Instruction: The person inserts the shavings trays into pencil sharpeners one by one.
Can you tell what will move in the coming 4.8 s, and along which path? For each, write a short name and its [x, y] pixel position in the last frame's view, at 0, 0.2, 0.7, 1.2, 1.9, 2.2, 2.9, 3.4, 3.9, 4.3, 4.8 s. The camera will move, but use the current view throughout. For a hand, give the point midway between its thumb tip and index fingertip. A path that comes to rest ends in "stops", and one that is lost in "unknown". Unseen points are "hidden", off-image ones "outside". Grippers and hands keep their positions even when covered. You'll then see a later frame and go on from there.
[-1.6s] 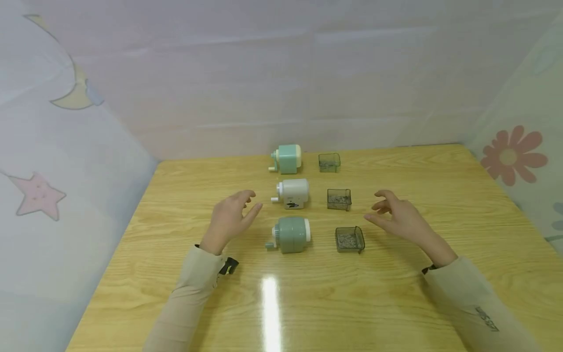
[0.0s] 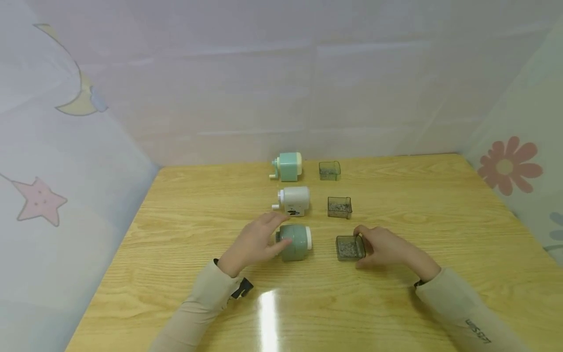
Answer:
wide smoky transparent shavings tray: [350, 248] [351, 248] [348, 246] [342, 245] [333, 244] [330, 244] [324, 244] [321, 244] [319, 245] stops
right hand: [360, 252] [361, 252] [359, 250] [353, 248] [344, 247] [340, 247] [334, 247] [331, 247] [329, 248] [327, 249] [323, 249]

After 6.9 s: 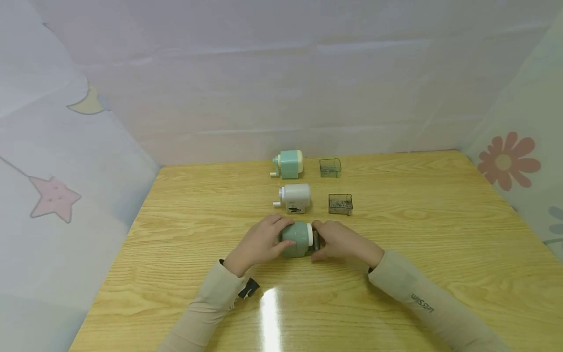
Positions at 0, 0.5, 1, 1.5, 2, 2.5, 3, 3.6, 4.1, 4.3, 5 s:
right hand: [317, 248] [316, 250] [314, 249] [313, 249] [313, 248] [312, 247] [311, 246] [310, 246] [309, 246] [308, 246] [316, 236]

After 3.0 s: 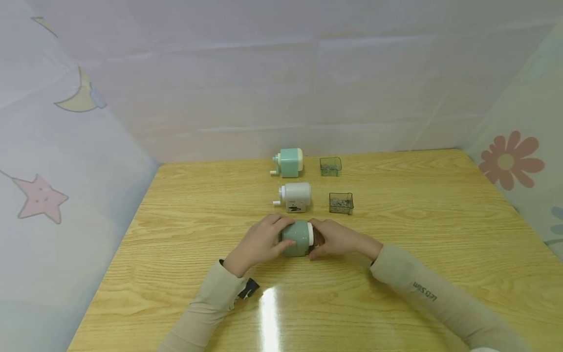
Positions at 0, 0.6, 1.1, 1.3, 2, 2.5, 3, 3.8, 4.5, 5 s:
left hand: [302, 234] [302, 234] [302, 234] [302, 234] [299, 230] [281, 221] [276, 217] [274, 220] [270, 212] [271, 198]
right hand: [311, 245] [311, 245] [310, 246] [308, 245] [317, 236] [346, 233] [362, 223] [356, 204] stops

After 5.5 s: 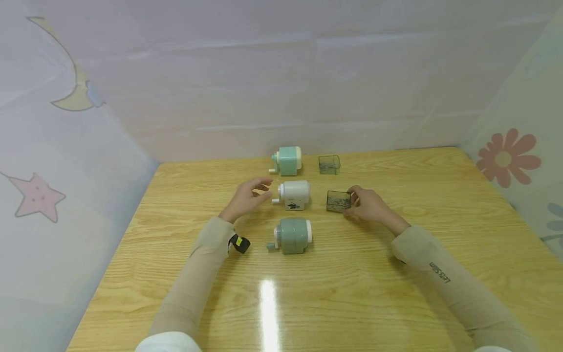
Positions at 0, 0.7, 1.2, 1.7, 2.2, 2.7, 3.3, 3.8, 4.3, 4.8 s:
narrow dark transparent shavings tray: [338, 201] [337, 201] [334, 201] [331, 201] [327, 200] [322, 199] [320, 200] [318, 199] stops
left hand: [278, 187] [289, 190] stops
right hand: [352, 203] [350, 202] [347, 201] [344, 200] [339, 199] [335, 199] [331, 199] [328, 199] [325, 198] [323, 198]

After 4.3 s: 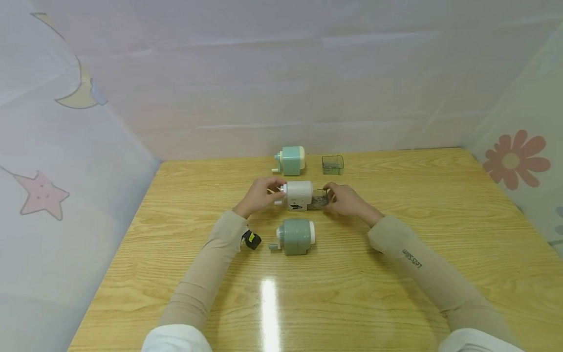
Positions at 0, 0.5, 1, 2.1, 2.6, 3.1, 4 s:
right hand: [329, 199] [326, 199] [324, 199] [320, 200] [318, 201] stops

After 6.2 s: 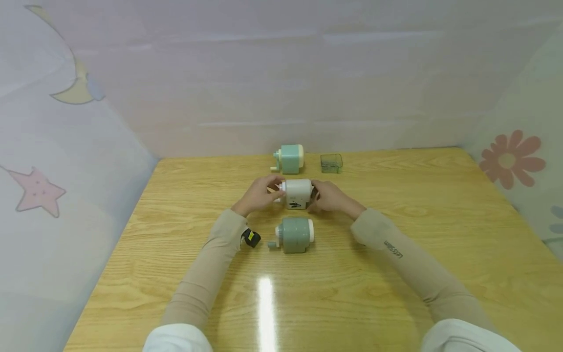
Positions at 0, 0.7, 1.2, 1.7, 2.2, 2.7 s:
left hand: [291, 186] [279, 190] [269, 202] unknown
right hand: [314, 199] [330, 199] [342, 200] [347, 187] [346, 173] [345, 166]

